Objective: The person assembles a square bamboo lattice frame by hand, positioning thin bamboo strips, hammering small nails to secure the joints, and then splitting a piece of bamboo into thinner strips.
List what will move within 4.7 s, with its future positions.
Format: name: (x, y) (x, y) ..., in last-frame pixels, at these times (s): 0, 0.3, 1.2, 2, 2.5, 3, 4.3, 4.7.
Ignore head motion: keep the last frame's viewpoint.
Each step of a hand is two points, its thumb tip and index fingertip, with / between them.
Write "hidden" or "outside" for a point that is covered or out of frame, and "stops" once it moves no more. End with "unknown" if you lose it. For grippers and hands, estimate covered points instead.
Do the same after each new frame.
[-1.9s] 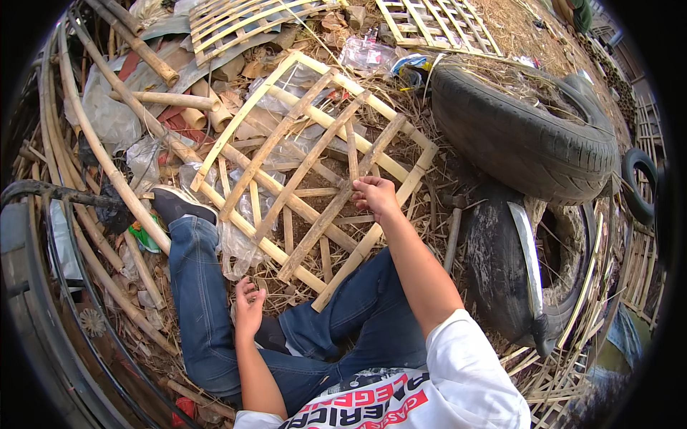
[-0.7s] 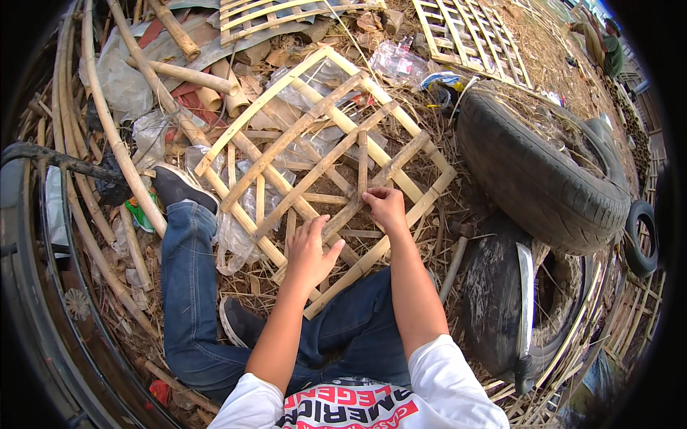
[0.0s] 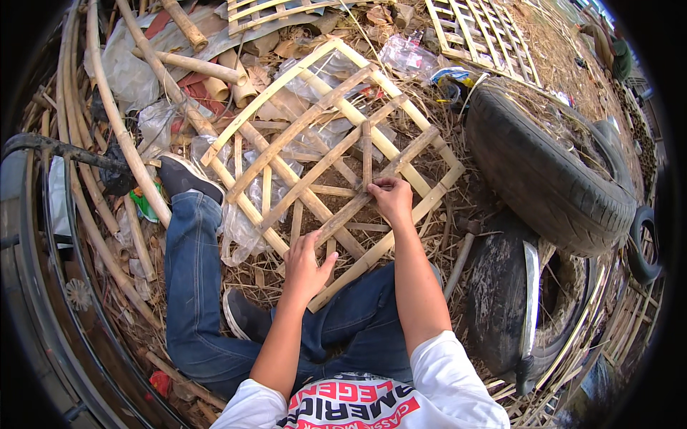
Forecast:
square bamboo lattice frame: (332, 164) (332, 164) (332, 164) (332, 164) (332, 164) (330, 167) (349, 157) (342, 164)
short flat bamboo strip: (367, 153) (367, 153) (367, 151) (408, 219) (351, 300) (403, 263) (374, 153) (364, 156)
left hand: (335, 254)/(319, 232) (344, 248)/(330, 223) (368, 169)/(355, 166) (392, 255)/(377, 251) (314, 296)/(315, 289) (360, 224)/(353, 213) (374, 202)/(341, 200) (382, 211)/(351, 207)
right hand: (370, 186)/(375, 187) (372, 187)/(380, 191) (370, 192)/(377, 196) (399, 228)/(407, 218) (397, 333)/(391, 318) (394, 310)/(392, 306) (382, 190)/(376, 187) (368, 192)/(365, 185)

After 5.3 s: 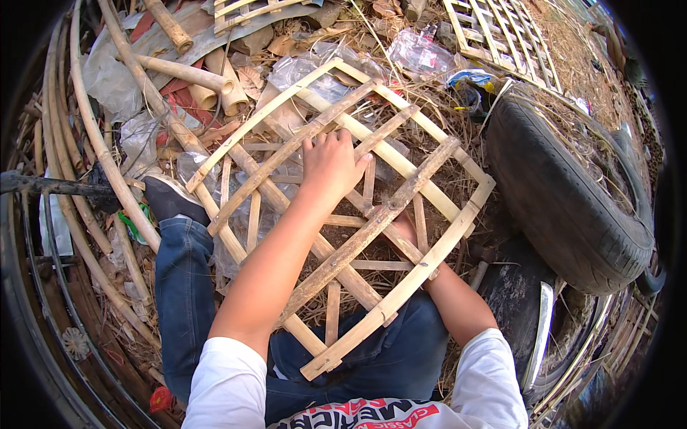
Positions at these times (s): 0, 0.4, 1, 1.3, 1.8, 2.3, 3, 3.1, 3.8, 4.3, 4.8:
square bamboo lattice frame: (341, 193) (343, 191) (340, 183) (341, 182) (341, 179) (341, 178) (343, 178) (343, 179) (343, 180) (345, 179) (346, 174)
short flat bamboo strip: (369, 184) (371, 183) (369, 180) (369, 180) (370, 166) (369, 174) (372, 175) (371, 176) (371, 175) (369, 175) (366, 177)
left hand: (370, 158)/(343, 138) (379, 175)/(346, 156) (377, 175)/(345, 160) (381, 174)/(346, 155) (380, 170)/(347, 157) (377, 133)/(368, 122) (395, 148)/(374, 133) (396, 151)/(371, 136) (401, 150)/(365, 136) (397, 149)/(364, 135) (396, 146)/(361, 135)
right hand: (369, 220)/(369, 211) (375, 228)/(370, 212) (442, 236)/(436, 226) (433, 253)/(434, 240) (380, 186)/(383, 179) (370, 191)/(382, 174) (378, 195)/(380, 193) (379, 195)/(380, 195) (375, 186)/(378, 193) (379, 183)/(377, 186) (391, 211)/(414, 202)

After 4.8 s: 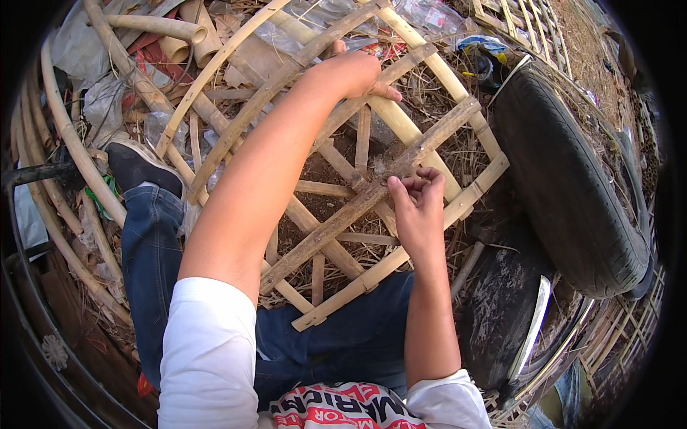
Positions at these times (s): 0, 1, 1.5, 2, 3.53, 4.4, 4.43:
right hand: (391, 179)/(417, 170) (370, 181)/(378, 176) (358, 239)/(369, 233) (362, 214)/(384, 215) (371, 213)/(388, 192) (376, 210)/(387, 197) (376, 210)/(386, 197)

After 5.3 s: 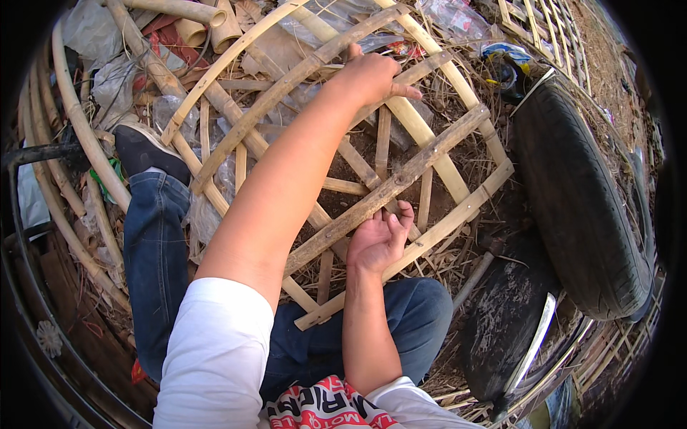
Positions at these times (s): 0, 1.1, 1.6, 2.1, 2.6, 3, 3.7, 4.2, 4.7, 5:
square bamboo lattice frame: (341, 131) (341, 133) (341, 133) (338, 139) (343, 143) (345, 146) (344, 146) (344, 147) (341, 148) (343, 155)
short flat bamboo strip: (383, 142) (382, 142) (381, 143) (380, 143) (384, 152) (385, 154) (384, 159) (385, 154) stops
left hand: (420, 102)/(387, 85) (423, 98)/(392, 89) (423, 98)/(394, 88) (418, 94)/(392, 77) (414, 92)/(395, 86) (371, 114)/(389, 85) (384, 127)/(385, 86) (392, 154)/(385, 88) (386, 154)/(385, 87) (375, 149)/(374, 84)
right hand: (393, 217)/(403, 200) (394, 212)/(398, 201) (393, 213)/(397, 203) (392, 217)/(397, 204) (392, 229)/(398, 216) (393, 223)/(397, 211) (386, 209)/(392, 209) (389, 208)/(392, 206) (383, 235)/(391, 214) (458, 319)/(481, 305)

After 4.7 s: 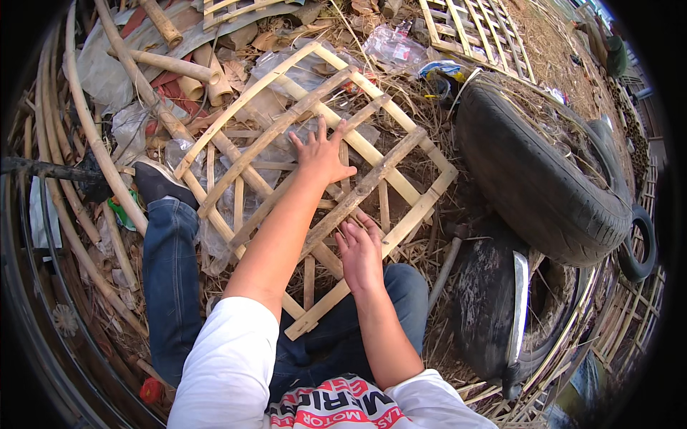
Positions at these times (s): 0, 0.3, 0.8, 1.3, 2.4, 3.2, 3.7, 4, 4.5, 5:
small nail: hidden hidden hidden hidden hidden hidden hidden (365, 120) (346, 125) (343, 125)
left hand: (351, 172)/(342, 120) (342, 169)/(334, 119) (342, 165)/(337, 115) (344, 162)/(334, 114) (349, 162)/(337, 113) (354, 171)/(338, 118) (360, 174)/(345, 122) (358, 175)/(343, 123) (361, 171)/(341, 126) (345, 143)/(335, 121)
right hand: (352, 227)/(359, 213) (432, 290)/(451, 274) (433, 340)/(437, 333) (435, 333)/(439, 325) (431, 325)/(432, 322) (445, 323)/(450, 321) (394, 142)/(392, 131) (368, 118)/(365, 116) (348, 122)/(350, 117) (345, 123)/(353, 117)

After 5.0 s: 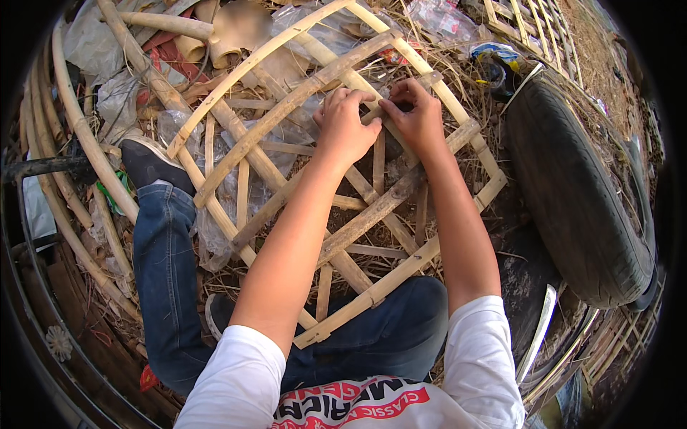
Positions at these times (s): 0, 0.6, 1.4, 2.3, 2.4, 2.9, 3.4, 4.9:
hammer with grey handle: (466, 281) (466, 281) (466, 281) (466, 281) (466, 281) (471, 270) (480, 283) (434, 121)
left hand: (380, 125)/(369, 96) (383, 112)/(377, 107) (384, 110)/(377, 108) (386, 107)/(373, 110) (381, 104)/(366, 110) (384, 107)/(370, 111) (387, 108)/(373, 110) (394, 111)/(378, 114)
right hand: (384, 101)/(394, 95) (386, 104)/(395, 102) (400, 113)/(391, 101) (485, 184)/(494, 166) (493, 267)/(503, 260) (448, 292)/(469, 285) (465, 308)/(489, 293) (442, 158)/(450, 136)

